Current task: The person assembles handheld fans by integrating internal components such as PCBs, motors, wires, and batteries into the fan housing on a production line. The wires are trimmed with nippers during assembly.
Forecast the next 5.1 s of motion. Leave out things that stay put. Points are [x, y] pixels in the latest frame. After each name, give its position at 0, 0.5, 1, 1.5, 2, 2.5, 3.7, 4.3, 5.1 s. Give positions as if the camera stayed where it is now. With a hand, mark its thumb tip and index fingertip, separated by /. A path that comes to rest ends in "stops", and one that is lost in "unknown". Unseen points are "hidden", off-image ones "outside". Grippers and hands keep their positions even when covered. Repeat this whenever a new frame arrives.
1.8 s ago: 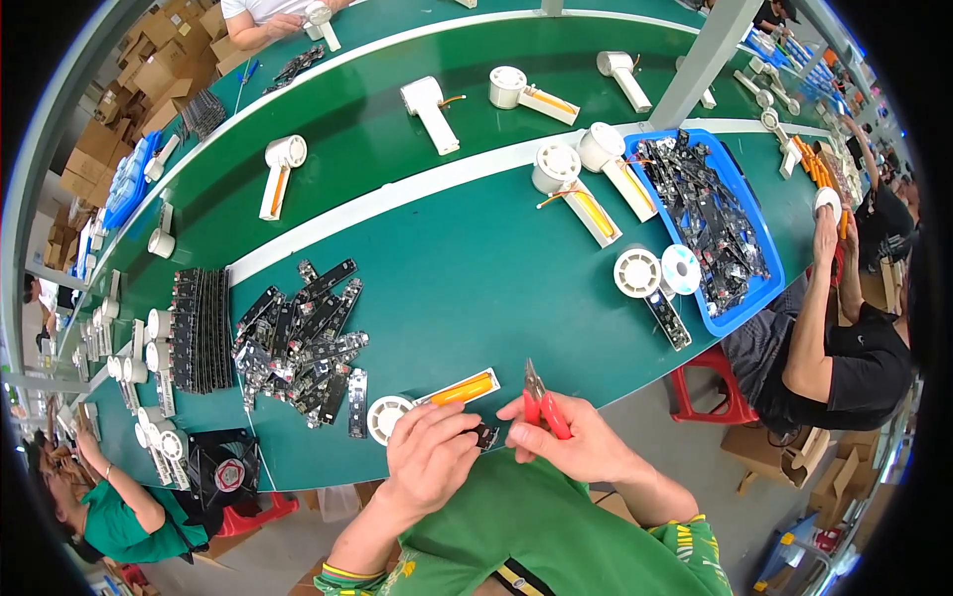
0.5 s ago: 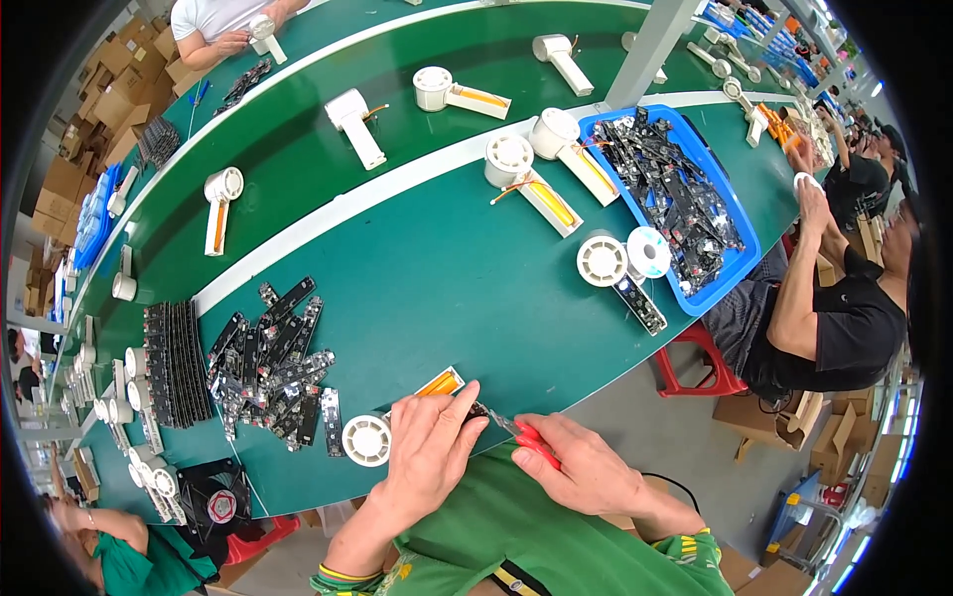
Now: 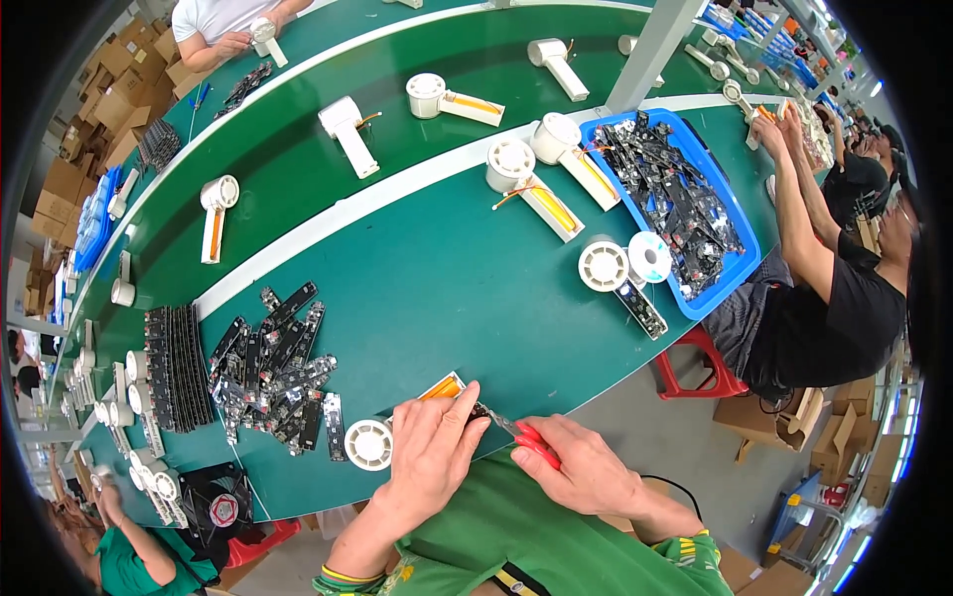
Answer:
red-handled nippers: [526, 437] [526, 436] [526, 436] [530, 426] [524, 432] [522, 434] [514, 435] [515, 435] [514, 418]
black circuit board: [476, 411] [478, 410] [478, 409] [478, 409] [476, 407] [478, 408] [449, 418] stops
left hand: [482, 426]/[476, 384] [483, 424]/[476, 383] [483, 422]/[476, 383] [482, 421]/[475, 385] [480, 418]/[472, 382] [481, 419]/[476, 384] [444, 413]/[451, 404] [451, 415]/[454, 403] [453, 415]/[457, 403]
right hand: [516, 458]/[526, 423] [515, 457]/[524, 421] [514, 455]/[525, 423] [518, 440]/[522, 435] [513, 448]/[523, 426] [510, 449]/[523, 438] [505, 453]/[498, 426] [504, 454]/[501, 430] [512, 432]/[500, 432]

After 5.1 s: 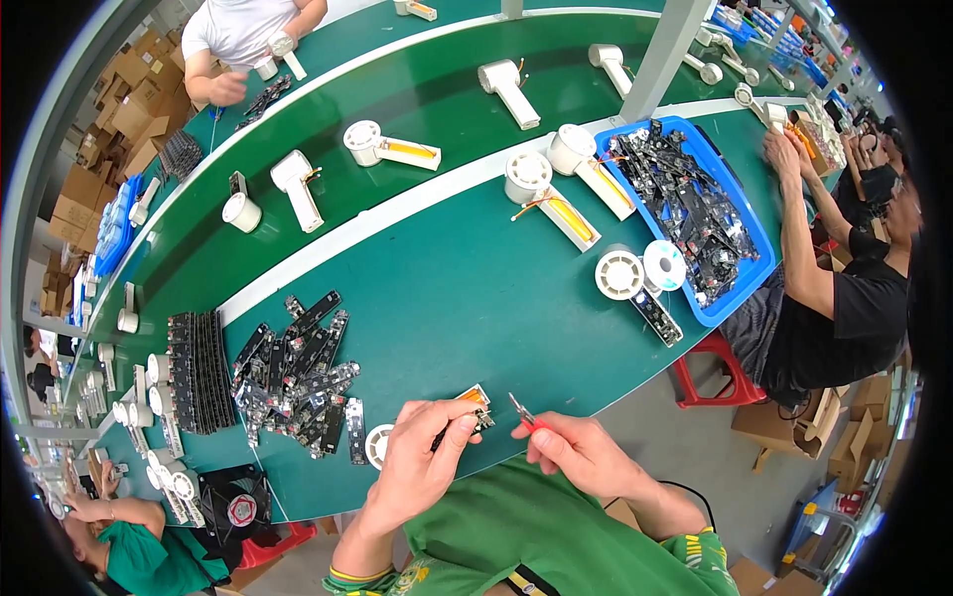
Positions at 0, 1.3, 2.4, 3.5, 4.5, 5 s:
red-handled nippers: [532, 423] [518, 386] [530, 389] [530, 389] [542, 401] [554, 429]
black circuit board: [474, 422] [455, 436] [484, 440] hidden [453, 435] [488, 422]
white fan housing with orange battery: [387, 148] [387, 148] [506, 226] [510, 233] stops
white fan housing with orange battery: [296, 189] [296, 189] [296, 189] [310, 195] [446, 251] [446, 251]
left hand: [472, 420]/[476, 408] [490, 431]/[479, 416] [500, 443]/[503, 429] [486, 457]/[486, 443] [464, 434]/[462, 418] [478, 438]/[492, 405]
right hand: [530, 437]/[518, 438] [514, 402]/[533, 357] [511, 271]/[525, 227] [343, 233]/[371, 218] [547, 417]/[543, 386] [545, 444]/[539, 423]

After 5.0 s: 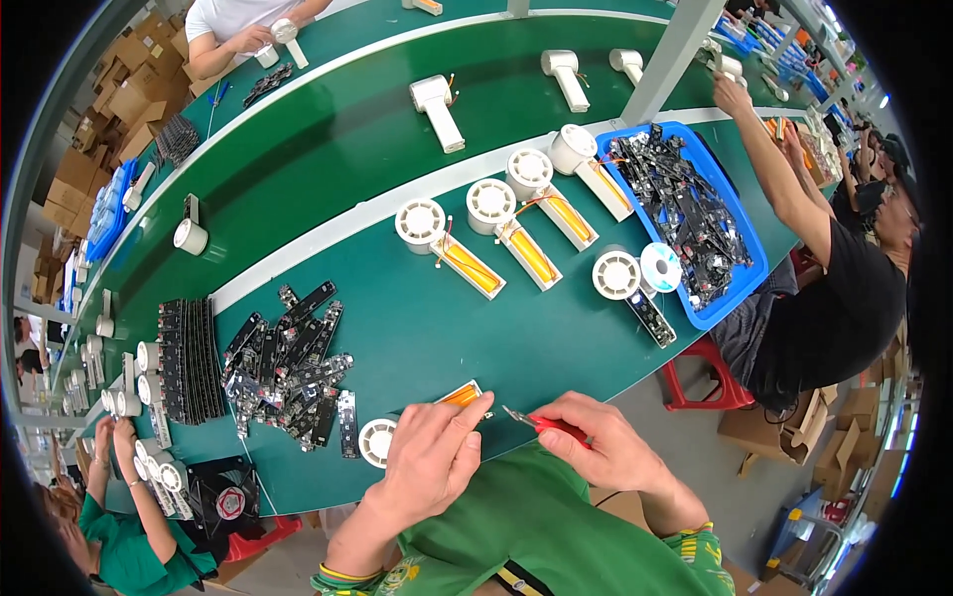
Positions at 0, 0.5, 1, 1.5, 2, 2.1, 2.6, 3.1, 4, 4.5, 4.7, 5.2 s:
red-handled nippers: [548, 426] [541, 435] [537, 432] [531, 432] [530, 426] [537, 422] [561, 398] stops
black circuit board: [482, 417] [475, 418] [475, 416] [473, 413] [475, 411] [475, 410] [459, 407] [470, 422] [453, 415] [449, 417] [449, 418] [431, 432]
left hand: [471, 434]/[487, 401] [481, 434]/[478, 395] [482, 427]/[477, 390] [478, 423]/[474, 388] [479, 421]/[474, 386] [477, 422]/[470, 385] [444, 420]/[451, 388] [416, 447]/[422, 428] [423, 447]/[411, 417] [427, 443]/[421, 422] [430, 444]/[424, 423] [394, 452]/[398, 429]
right hand: [538, 441]/[533, 419] [533, 447]/[530, 428] [528, 447]/[530, 421] [519, 444]/[529, 419] [520, 439]/[529, 415] [525, 436]/[536, 409] [488, 439]/[487, 379] [503, 427]/[500, 403] [488, 427]/[480, 399] [477, 427]/[467, 399] [480, 419]/[472, 399] [463, 431]/[445, 415]

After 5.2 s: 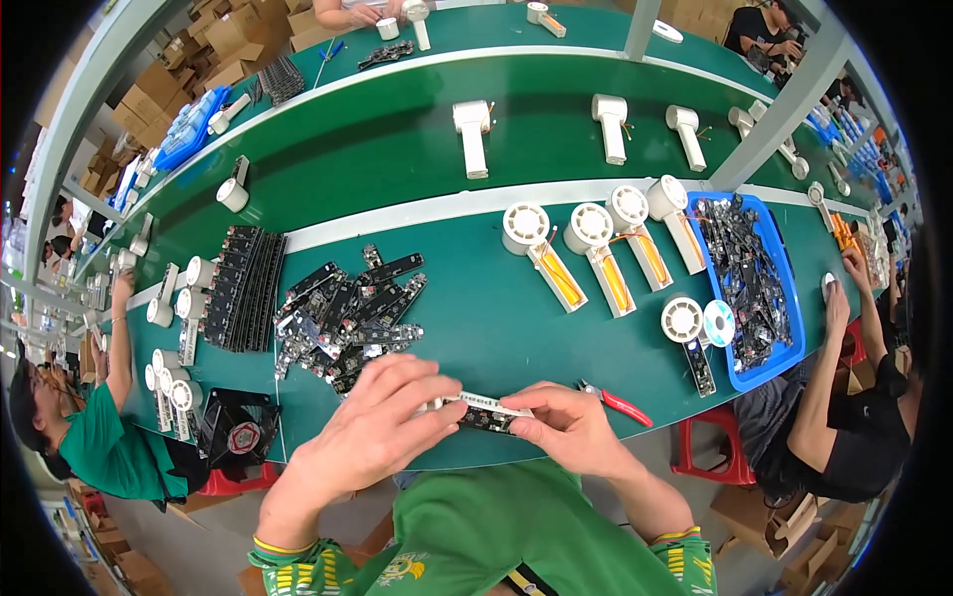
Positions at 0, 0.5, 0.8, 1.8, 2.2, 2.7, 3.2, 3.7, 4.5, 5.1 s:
white handheld fan housing: [462, 404] [430, 374] [443, 363] [448, 317] [450, 309] [455, 312] [455, 302] [459, 295] [442, 275] [444, 297]
black circuit board: [485, 420] [460, 402] [461, 392] [455, 345] [459, 332] [461, 326] [467, 315] [473, 307] [460, 318] [444, 319]
left hand: [445, 431]/[462, 407] [451, 393]/[447, 353] [457, 391]/[463, 350] [461, 355]/[468, 322] [465, 322]/[475, 333] [452, 307]/[473, 329] [451, 288]/[473, 305] [457, 283]/[480, 304] [465, 320]/[466, 291] [428, 303]/[467, 304]
right hand: [512, 428]/[499, 409] [486, 418]/[479, 402] [468, 413]/[460, 411] [474, 367]/[444, 393] [480, 334]/[444, 375] [483, 323]/[440, 355] [487, 306]/[445, 333] [493, 302]/[450, 336] [490, 343]/[452, 350] [487, 351]/[448, 364]

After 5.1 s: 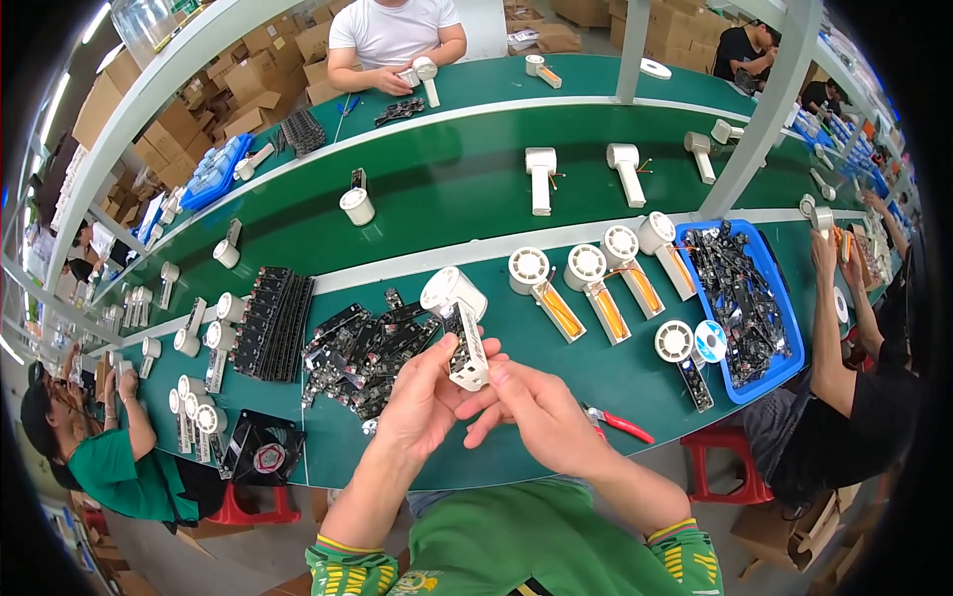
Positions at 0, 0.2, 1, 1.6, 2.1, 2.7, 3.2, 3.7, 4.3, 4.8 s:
white handheld fan housing: [459, 325] [454, 325] [423, 350] [130, 409] [142, 418] [151, 413] [156, 402] stops
black circuit board: [459, 343] [453, 344] [430, 380] [152, 424] [155, 428] [162, 425] stops
black circuit board: hidden hidden hidden [416, 421] [416, 421] [416, 421] [416, 421] [416, 421] [417, 420] [437, 403]
left hand: [445, 332]/[479, 334] [446, 342]/[477, 329] [423, 381]/[437, 335] [187, 425]/[177, 396] [165, 429]/[169, 423] [172, 428]/[176, 431] [175, 439]/[172, 435] [129, 451]/[128, 447] [420, 456]/[412, 436] [458, 447]/[456, 427]
right hand: [495, 368]/[463, 384] [474, 392]/[467, 381] [460, 438]/[480, 377] [497, 434]/[495, 421] [516, 415]/[525, 414] [535, 411]/[551, 405] [517, 413]/[527, 414] [463, 364]/[469, 357] [517, 320]/[524, 292] [587, 430]/[591, 405]

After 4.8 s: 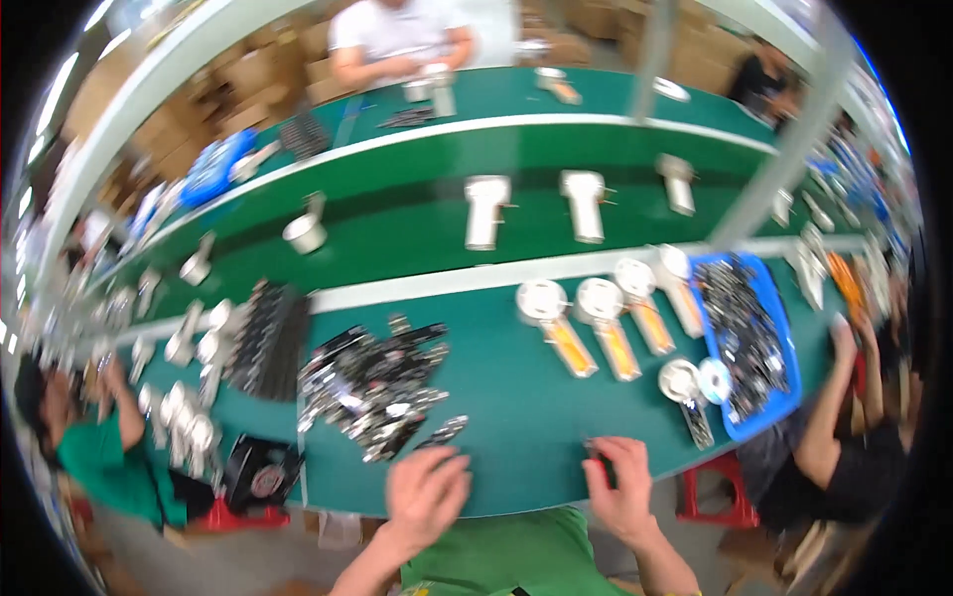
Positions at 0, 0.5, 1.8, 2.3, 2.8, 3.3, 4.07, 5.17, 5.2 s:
red-handled nippers: [602, 466] [268, 485] [225, 458] [225, 458] hidden hidden hidden hidden hidden
white fan housing with orange battery: [485, 209] [485, 209] [462, 400] [499, 480] [499, 480] [500, 473] [468, 438] [478, 447] [478, 447]
black circuit board: [442, 434] [442, 434] hidden [465, 416] [522, 433] [561, 456] [522, 454] [522, 462] [522, 462]
left hand: [462, 479]/[462, 461] [257, 495]/[253, 480] [435, 459]/[431, 438] [438, 436]/[436, 419] [481, 442]/[479, 422] [510, 493]/[521, 478] [480, 452]/[481, 440] [491, 457]/[491, 450] [491, 457]/[491, 450]
right hand: [590, 467]/[597, 444] [481, 428]/[475, 391] [502, 433]/[499, 405] [547, 495]/[539, 452] [525, 448]/[531, 432] [555, 461]/[553, 452] [516, 458]/[514, 427] [509, 460]/[508, 437] [509, 461]/[508, 437]

